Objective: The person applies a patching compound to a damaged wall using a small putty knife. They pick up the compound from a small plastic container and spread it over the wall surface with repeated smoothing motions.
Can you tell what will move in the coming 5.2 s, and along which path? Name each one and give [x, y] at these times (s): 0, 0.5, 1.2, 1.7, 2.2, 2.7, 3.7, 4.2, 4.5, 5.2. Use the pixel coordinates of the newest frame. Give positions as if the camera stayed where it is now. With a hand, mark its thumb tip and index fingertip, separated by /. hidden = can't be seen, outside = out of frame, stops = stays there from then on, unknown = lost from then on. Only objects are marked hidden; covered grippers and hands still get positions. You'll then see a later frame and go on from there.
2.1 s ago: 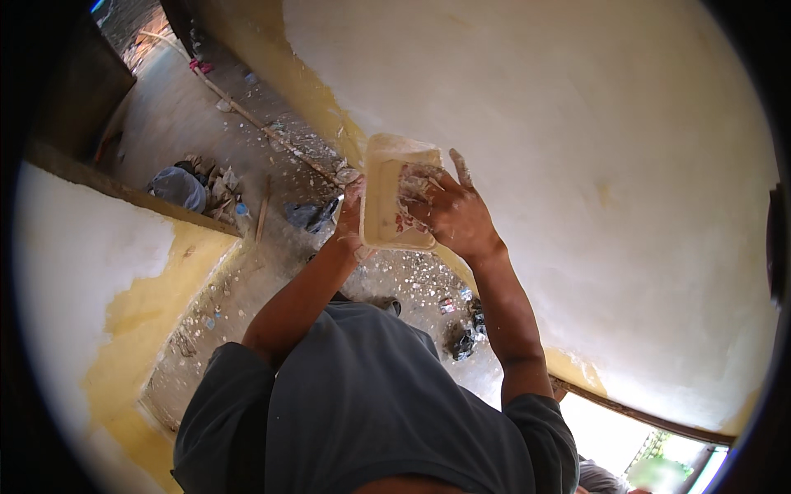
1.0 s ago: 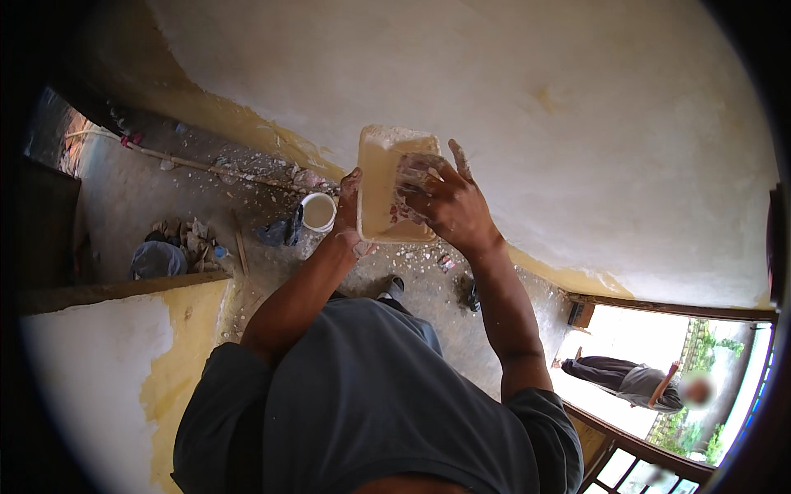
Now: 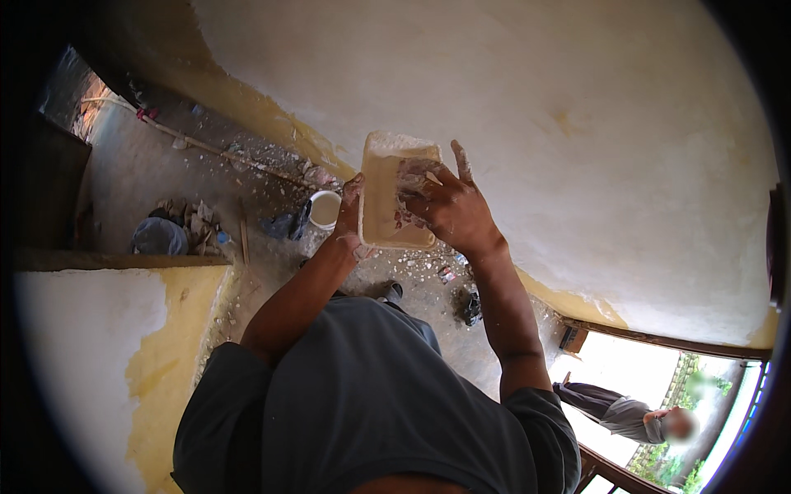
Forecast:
rectangular plastic container: [399, 190] [391, 187] [387, 179] [390, 182] [391, 180] [386, 181] [390, 182] [390, 182] [387, 180] [393, 177]
wide putty knife: [414, 191] [439, 181] [415, 180] [396, 179] [409, 169] [409, 179] [398, 174] [391, 176] [412, 175] [413, 179]
left hand: [362, 171]/[404, 166] [353, 170]/[392, 163] [349, 169]/[381, 161] [348, 164]/[388, 155] [351, 166]/[388, 161] [347, 167]/[383, 160] [350, 166]/[388, 156] [350, 165]/[390, 158] [347, 166]/[383, 157] [354, 166]/[385, 158]
right hand: [414, 209]/[403, 203] [441, 201]/[433, 197] [418, 203]/[409, 194] [399, 201]/[388, 192] [412, 198]/[405, 180] [414, 197]/[403, 190] [402, 196]/[389, 188] [400, 200]/[387, 193] [417, 197]/[405, 189] [416, 201]/[407, 191]

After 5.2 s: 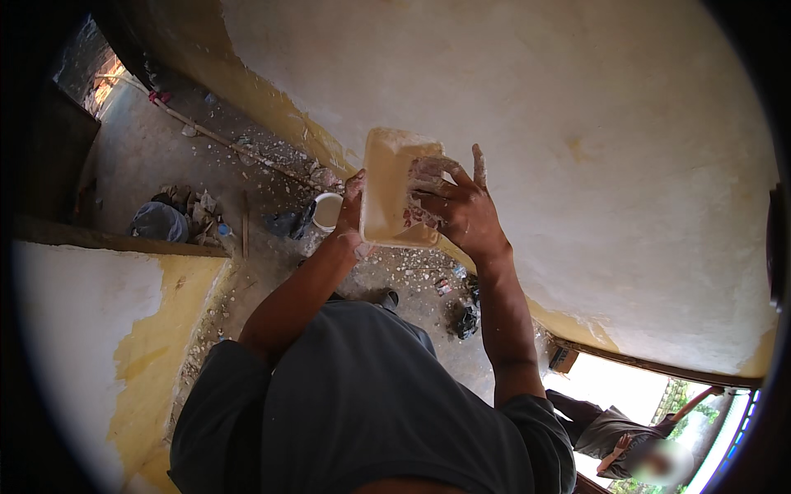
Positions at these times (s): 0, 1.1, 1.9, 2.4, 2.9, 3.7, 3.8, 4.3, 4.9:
rectangular plastic container: [402, 188] [400, 188] [405, 190] [402, 191] [401, 189] [398, 184] [396, 183] [383, 183] [370, 178]
wide putty knife: [421, 191] [448, 184] [416, 193] [415, 189] [415, 190] [411, 184] stops
left hand: [364, 173]/[395, 168] [365, 168]/[399, 166] [372, 169]/[408, 168] [361, 167]/[402, 164] [369, 168]/[403, 166] [364, 164]/[396, 163] [363, 164]/[395, 161] [347, 164]/[382, 158] [332, 161]/[373, 148]
right hand: [422, 214]/[414, 203] [446, 206]/[439, 198] [413, 217]/[407, 199] [414, 218]/[409, 197] [415, 214]/[408, 200] [415, 209]/[404, 193] [412, 209]/[400, 193] [417, 206]/[406, 186] [405, 207]/[398, 184]

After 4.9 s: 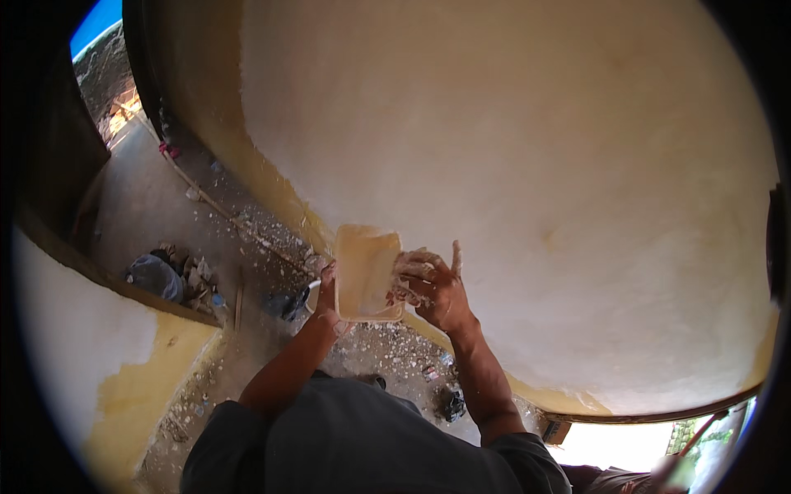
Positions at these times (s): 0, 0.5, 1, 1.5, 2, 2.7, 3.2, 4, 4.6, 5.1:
rectangular plastic container: [368, 274] [337, 253] [305, 243] [309, 255] [311, 259] [308, 263] [313, 267] stops
wide putty knife: [402, 278] [384, 246] [545, 112] [490, 133] [556, 109] [584, 30] [620, 62] [628, 73] [551, 95] [552, 104]
left hand: [337, 257]/[372, 247] [306, 232]/[339, 228] [276, 224]/[312, 214] [273, 239]/[306, 226] [275, 248]/[306, 234] [278, 249]/[307, 235] [277, 252]/[305, 242] stops
right hand: [399, 300]/[393, 281] [395, 274]/[386, 260] [574, 118]/[570, 101] [514, 145]/[514, 121] [575, 122]/[575, 110] [611, 44]/[619, 10] [619, 88]/[621, 73] [651, 84]/[658, 61] [570, 110]/[571, 101] [563, 131]/[558, 112]

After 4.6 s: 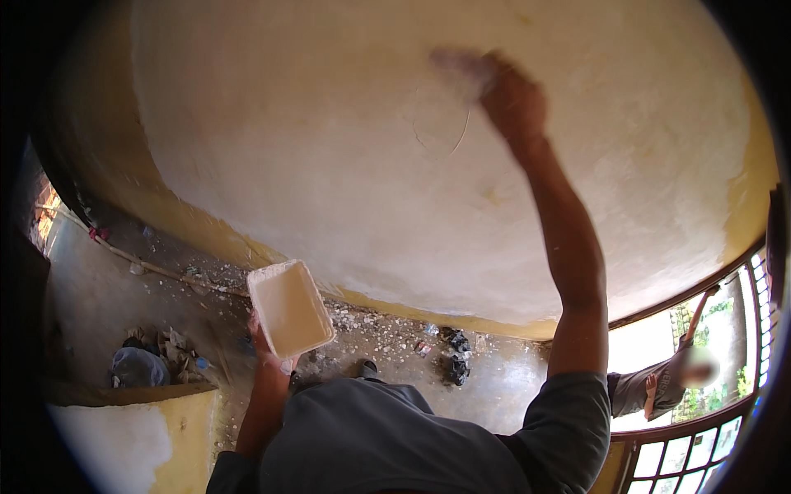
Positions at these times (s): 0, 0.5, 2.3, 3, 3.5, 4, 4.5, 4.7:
rectangular plastic container: [290, 309] [287, 310] [289, 303] [285, 313] [299, 310] [315, 301] [325, 301] [324, 301]
wide putty knife: [465, 69] [467, 77] outside [441, 0] [465, 7] [495, 148] [436, 61] [542, 112]
left hand: [252, 310]/[273, 289] [247, 311]/[268, 289] [249, 309]/[270, 286] [253, 309]/[283, 276] [259, 308]/[289, 273] [277, 293]/[308, 271] [290, 286]/[320, 272] [286, 286]/[316, 272]
right hand: [487, 79]/[487, 70] [484, 101]/[475, 83] outside [462, 13]/[474, 6] [472, 18]/[496, 13] [509, 151]/[513, 142] [441, 65]/[469, 65] [555, 120]/[572, 119]

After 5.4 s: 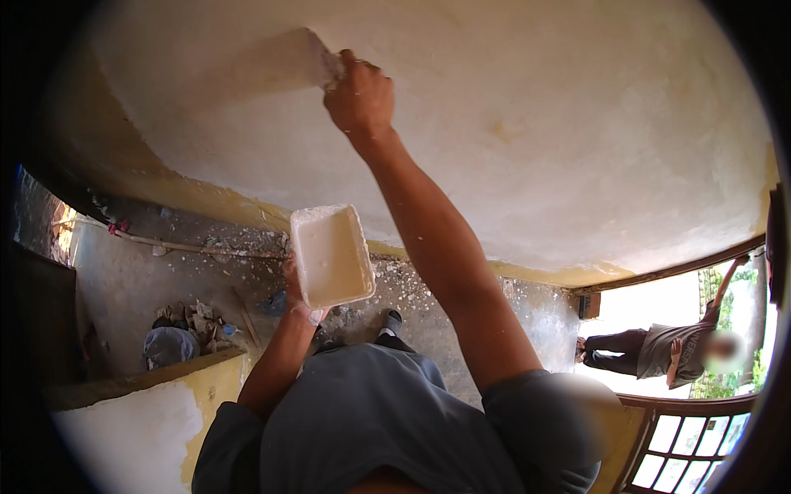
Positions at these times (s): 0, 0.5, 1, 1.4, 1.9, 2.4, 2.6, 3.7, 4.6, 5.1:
rectangular plastic container: [332, 256] [337, 256] [346, 253] [348, 257] [333, 251] [323, 239] [321, 236] [289, 261] stops
wide putty knife: [321, 61] [537, 115] [377, 257] [357, 250] [355, 245] [372, 231] [388, 218] [362, 133] [443, 42] [418, 110]
left hand: [294, 247]/[324, 227] [297, 245]/[329, 225] [311, 245]/[341, 231] [309, 249]/[340, 234] [292, 248]/[326, 232] [284, 231]/[316, 211] [280, 230]/[310, 211] [256, 263]/[272, 244] [250, 272]/[276, 240] [247, 267]/[273, 236]
right hand: [334, 87]/[341, 65] [551, 128]/[562, 125] [399, 263]/[388, 256] [375, 266]/[359, 261] [371, 261]/[356, 250] [384, 260]/[376, 261] [389, 252]/[381, 249] [381, 138]/[371, 131] [449, 38]/[452, 15] [439, 110]/[435, 98]

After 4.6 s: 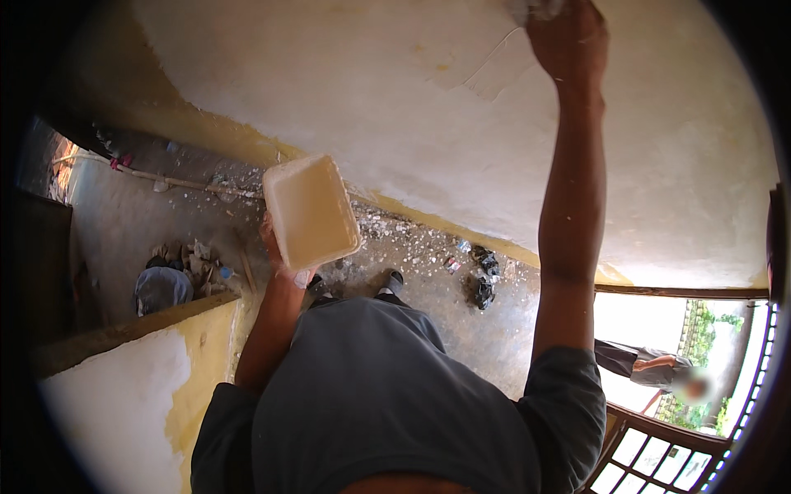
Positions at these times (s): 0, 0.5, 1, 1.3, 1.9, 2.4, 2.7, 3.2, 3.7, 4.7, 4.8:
rectangular plastic container: [311, 212] [309, 209] [321, 208] [322, 208] [327, 209] [326, 215] [325, 212] [323, 210] [323, 211] [326, 216] [327, 216]
wide putty knife: [531, 9] [481, 68] [479, 117] [642, 62] [517, 47] [464, 28] [410, 57] outside [445, 103] [415, 30] [438, 17]
left hand: [268, 212]/[302, 179] [264, 206]/[297, 175] [278, 206]/[310, 172] [274, 209]/[313, 176] [288, 203]/[318, 174] [285, 216]/[312, 194] [282, 213]/[314, 190] [279, 210]/[310, 186] [276, 214]/[314, 195] [282, 215]/[315, 193] [287, 212]/[316, 192]
right hand: [538, 7]/outside [504, 73]/[501, 61] [496, 124]/[496, 116] [641, 74]/[645, 63] [515, 62]/[517, 54] [474, 43]/[473, 33] [428, 64]/[426, 59] unknown

